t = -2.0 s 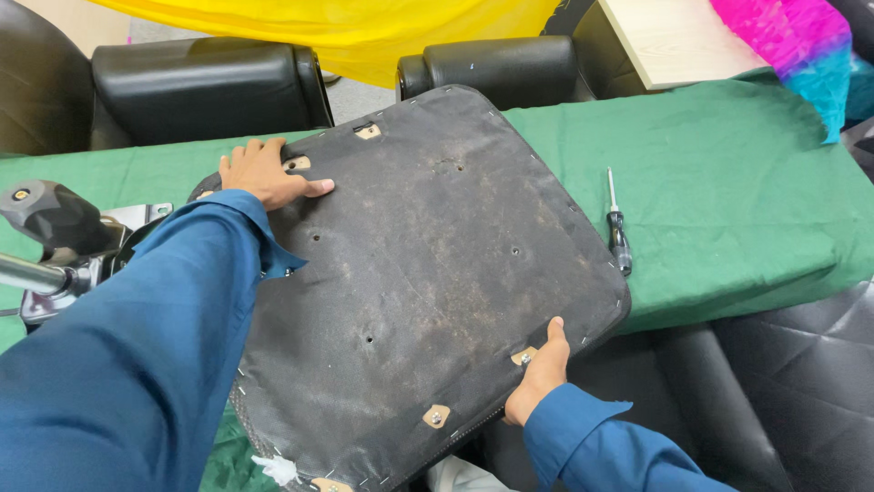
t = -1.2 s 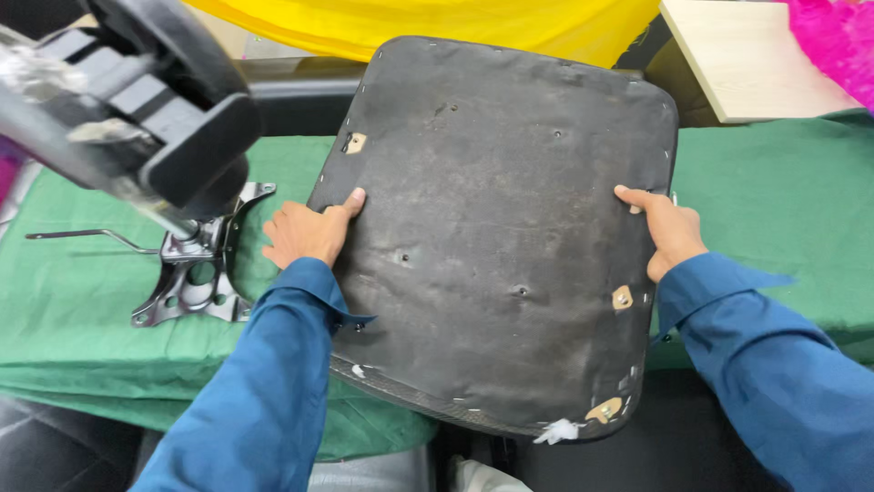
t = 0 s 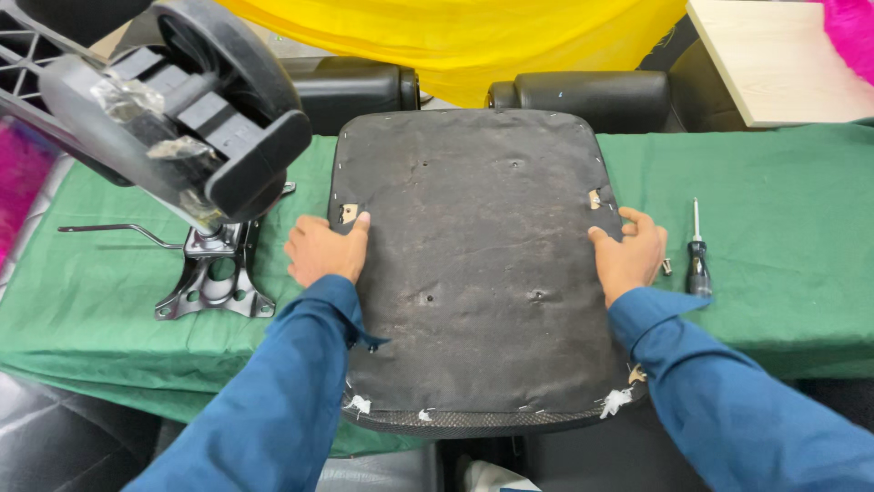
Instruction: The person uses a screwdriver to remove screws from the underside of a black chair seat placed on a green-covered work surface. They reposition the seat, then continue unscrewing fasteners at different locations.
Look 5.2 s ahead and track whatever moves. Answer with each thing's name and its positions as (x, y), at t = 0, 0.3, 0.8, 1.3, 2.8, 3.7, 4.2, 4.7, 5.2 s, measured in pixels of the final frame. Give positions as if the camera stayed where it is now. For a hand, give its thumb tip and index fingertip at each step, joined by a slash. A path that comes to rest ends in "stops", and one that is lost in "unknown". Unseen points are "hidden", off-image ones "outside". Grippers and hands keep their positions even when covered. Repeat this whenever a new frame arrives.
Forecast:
black chair seat: (478, 262) (482, 262) (489, 260) (504, 254) (501, 274) (508, 269) (505, 273) (506, 276) (521, 265)
left hand: (365, 220)/(321, 225) (398, 212)/(331, 182) (392, 204)/(338, 203) (363, 173)/(346, 212) (333, 255)/(341, 306) (398, 203)/(356, 175) (398, 202)/(356, 172) (393, 203)/(357, 177) (404, 185)/(359, 170)
right hand: (591, 235)/(625, 214) (619, 276)/(662, 275) (629, 294)/(648, 308) (673, 254)/(694, 261) (635, 210)/(648, 210) (638, 302)/(699, 290) (647, 311)/(720, 315) (648, 316)/(698, 348) (690, 289)/(719, 303)

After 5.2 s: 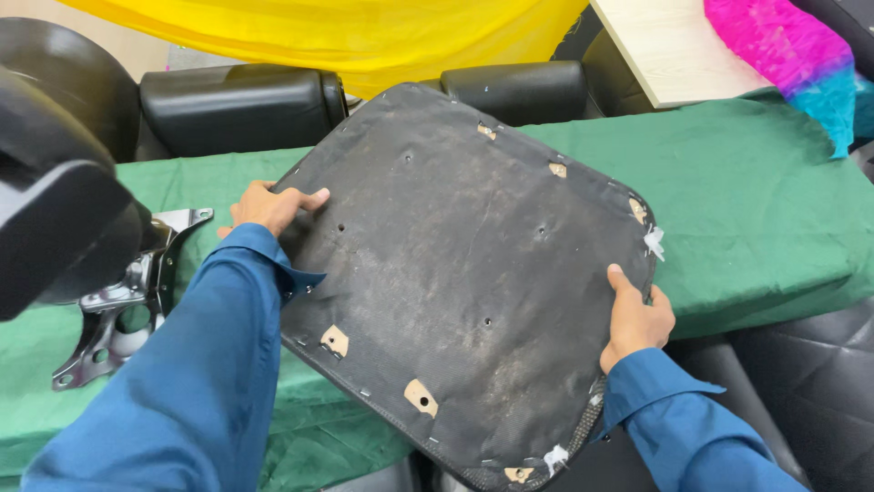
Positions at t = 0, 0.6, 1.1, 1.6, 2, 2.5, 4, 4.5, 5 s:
black chair seat: (453, 271) (405, 246) (382, 258) (379, 257) (375, 261) (383, 250) stops
small metal screw: hidden hidden hidden hidden hidden hidden hidden (476, 230) (459, 335)
left hand: (323, 202)/(272, 190) (226, 217)/(201, 262) (198, 237)/(175, 283) (204, 249)/(186, 292) (220, 259)/(174, 293) (314, 256)/(262, 229) (274, 247)/(181, 241) (436, 316)/(409, 249) (455, 334)/(433, 258)
right hand: (611, 271)/(637, 279) (546, 193)/(560, 183) (518, 200)/(530, 183) (518, 199)/(523, 176) (551, 197)/(550, 187) (551, 235)/(549, 217) (552, 214)/(550, 208) (490, 238)/(480, 229) (468, 328)/(457, 331)

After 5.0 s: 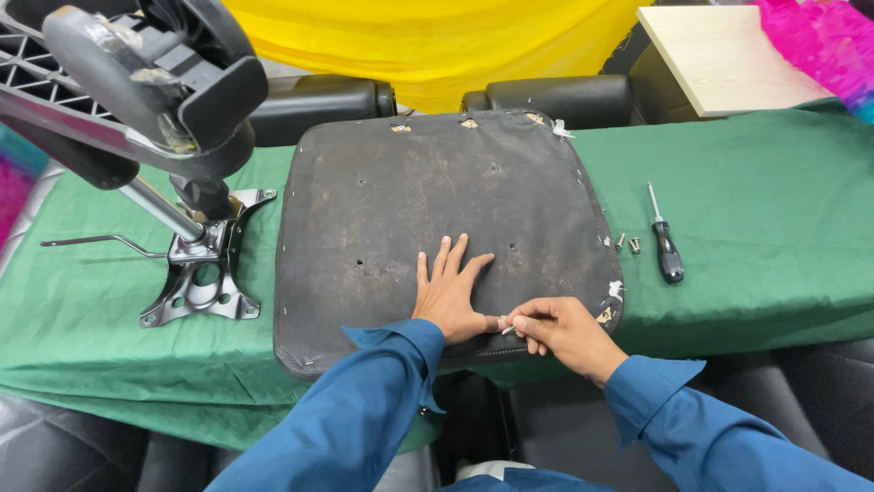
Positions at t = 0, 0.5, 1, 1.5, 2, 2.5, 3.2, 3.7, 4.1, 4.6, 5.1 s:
small metal screw: (508, 329) (518, 323) (518, 319) (517, 318) (518, 318) (525, 300) (544, 283) (615, 295) (613, 301) stops
left hand: (504, 328)/(488, 255) (502, 329)/(488, 259) (522, 335)/(512, 318) (522, 325)/(515, 316) (523, 323)/(515, 314) (530, 310)/(519, 306) (536, 302)/(531, 292) (509, 313)/(485, 255) stops
right hand: (518, 323)/(506, 326) (525, 317)/(518, 317) (520, 313)/(522, 315) (522, 315)/(519, 315) (521, 314)/(524, 316) (533, 297)/(527, 300) (556, 285)/(545, 281) (623, 287)/(616, 279) (618, 307)/(619, 291) (606, 313)/(626, 303) (602, 310)/(620, 301)

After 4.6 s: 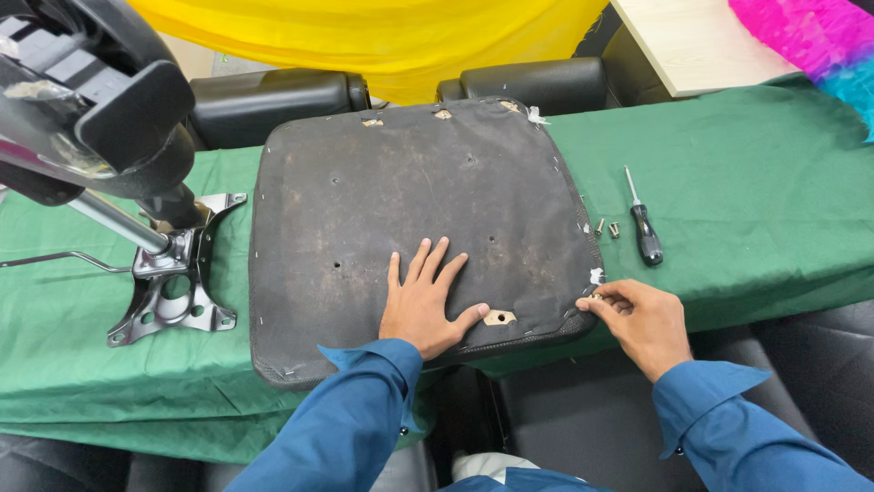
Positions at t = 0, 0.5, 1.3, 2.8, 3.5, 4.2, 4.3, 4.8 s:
black-handled screwdriver: (640, 216) (640, 216) (640, 216) (673, 232) (655, 259) (640, 270) stops
left hand: (486, 310)/(460, 255) (485, 309)/(459, 255) (480, 308)/(455, 255) (418, 324)/(391, 269) stops
right hand: (583, 305)/(601, 293) (579, 302)/(596, 291) (639, 252)/(673, 241) (682, 215)/(748, 160) (655, 242)/(712, 189) (663, 257)/(686, 202) (659, 255)/(684, 205) (668, 248)/(684, 196)

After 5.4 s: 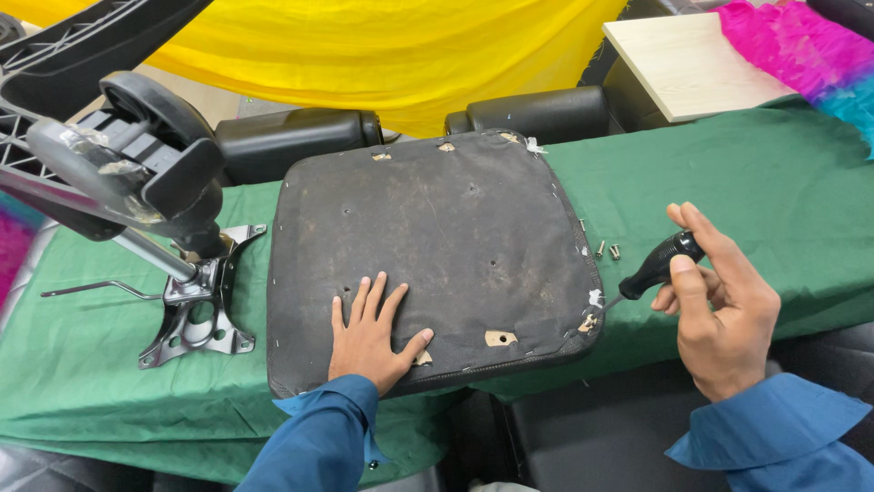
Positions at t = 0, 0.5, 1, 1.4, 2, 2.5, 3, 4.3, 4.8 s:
black-handled screwdriver: (639, 282) (641, 286) (646, 287) (658, 282) (652, 280) (653, 281) (645, 282) stops
left hand: (428, 336)/(402, 286) (426, 334)/(401, 285) (518, 346)/(511, 290) (583, 370)/(583, 280) (592, 373)/(590, 290) (563, 348)/(552, 276) (443, 324)/(414, 277) (440, 330)/(409, 282) (438, 331)/(408, 282)
right hand: (680, 264)/(688, 212) (685, 266)/(681, 230) (659, 253)/(671, 225) (693, 259)/(698, 214) (688, 256)/(693, 211) (692, 255)/(691, 211) (677, 253)/(675, 215) (666, 249)/(670, 220) (653, 252)/(664, 212)

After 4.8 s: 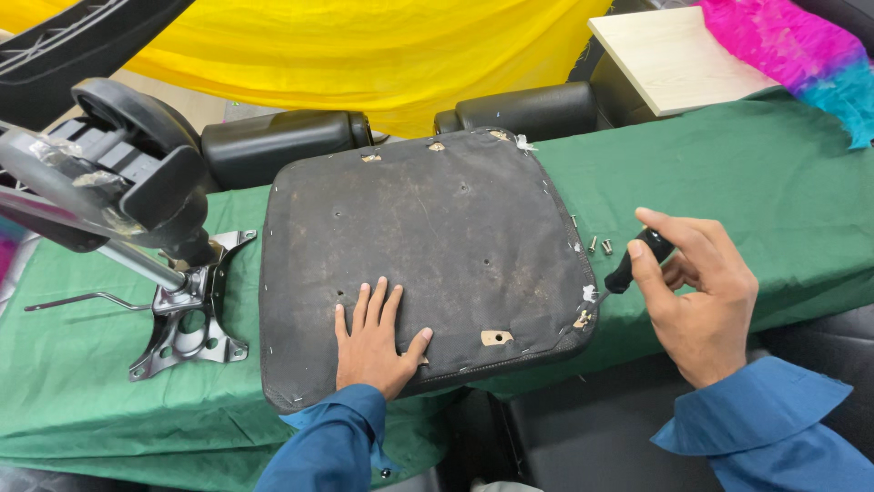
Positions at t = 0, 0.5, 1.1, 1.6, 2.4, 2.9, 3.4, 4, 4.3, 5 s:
right hand: (635, 248)/(644, 209) (640, 246)/(646, 209) (630, 249)/(639, 216) (633, 254)/(634, 217) (648, 248)/(647, 213) (637, 247)/(643, 220) (641, 248)/(652, 223) (642, 249)/(650, 216) (659, 245)/(656, 207) (662, 248)/(661, 204)

